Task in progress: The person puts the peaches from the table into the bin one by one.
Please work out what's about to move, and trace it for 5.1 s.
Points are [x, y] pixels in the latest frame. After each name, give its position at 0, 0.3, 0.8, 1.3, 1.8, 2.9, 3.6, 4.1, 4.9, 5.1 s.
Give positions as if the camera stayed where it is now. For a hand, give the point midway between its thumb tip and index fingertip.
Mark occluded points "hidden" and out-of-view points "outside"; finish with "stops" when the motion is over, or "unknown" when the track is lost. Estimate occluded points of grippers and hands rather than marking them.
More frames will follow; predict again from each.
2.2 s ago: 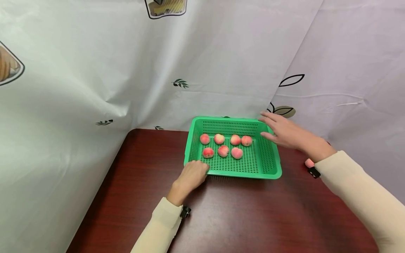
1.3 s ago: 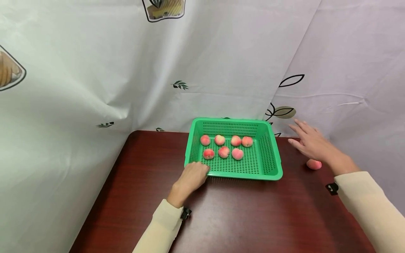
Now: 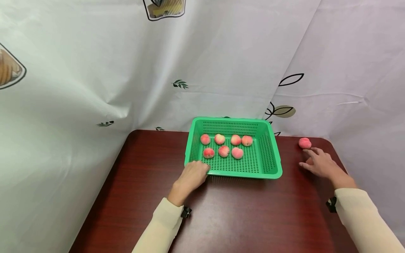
pink-red peach: [313, 162] [313, 162] [313, 162] [313, 163] [312, 163] [313, 150] [293, 138] [275, 135] [261, 139] [259, 140]
right hand: [304, 158] [304, 161] [305, 162] [306, 161] [309, 162] [308, 150] [287, 137] [269, 135] [254, 141] [253, 143]

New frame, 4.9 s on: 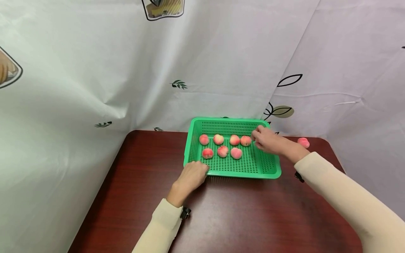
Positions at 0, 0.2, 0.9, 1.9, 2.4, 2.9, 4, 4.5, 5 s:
pink-red peach: [260, 140] [259, 141] [253, 144] [251, 149] [251, 149] [251, 151] stops
right hand: [253, 142] [252, 143] [248, 149] [247, 154] [250, 154] [248, 154] [244, 157] stops

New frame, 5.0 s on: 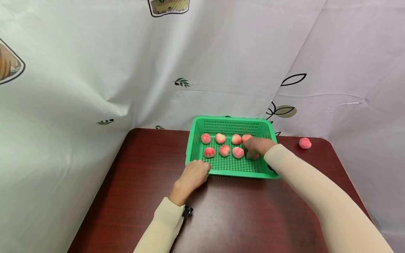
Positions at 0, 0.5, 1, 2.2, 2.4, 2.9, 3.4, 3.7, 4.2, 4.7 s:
right hand: [246, 157] [249, 155] [244, 150] [266, 127] [276, 127] [291, 131] [298, 139] [300, 141] [297, 143] [296, 143]

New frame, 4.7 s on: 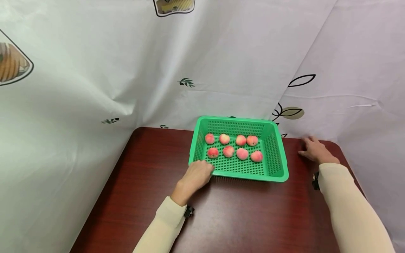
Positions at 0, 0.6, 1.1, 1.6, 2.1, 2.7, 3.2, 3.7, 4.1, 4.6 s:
pink-red peach: [311, 146] [310, 147] [311, 147] [309, 144] [305, 137] [295, 136] [279, 142] [269, 151] [261, 157] [260, 162]
right hand: [303, 146] [307, 149] [307, 149] [303, 145] [298, 138] [288, 136] [272, 144] [262, 155] [256, 162] [255, 167]

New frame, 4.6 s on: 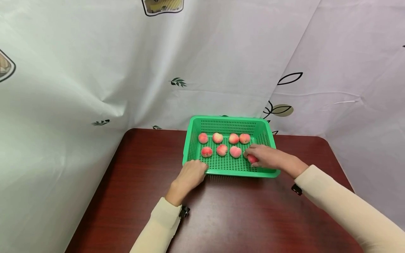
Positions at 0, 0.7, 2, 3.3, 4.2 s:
pink-red peach: [253, 159] [253, 163] [252, 166] stops
right hand: [248, 165] [252, 170] [248, 173] [247, 168] [251, 152]

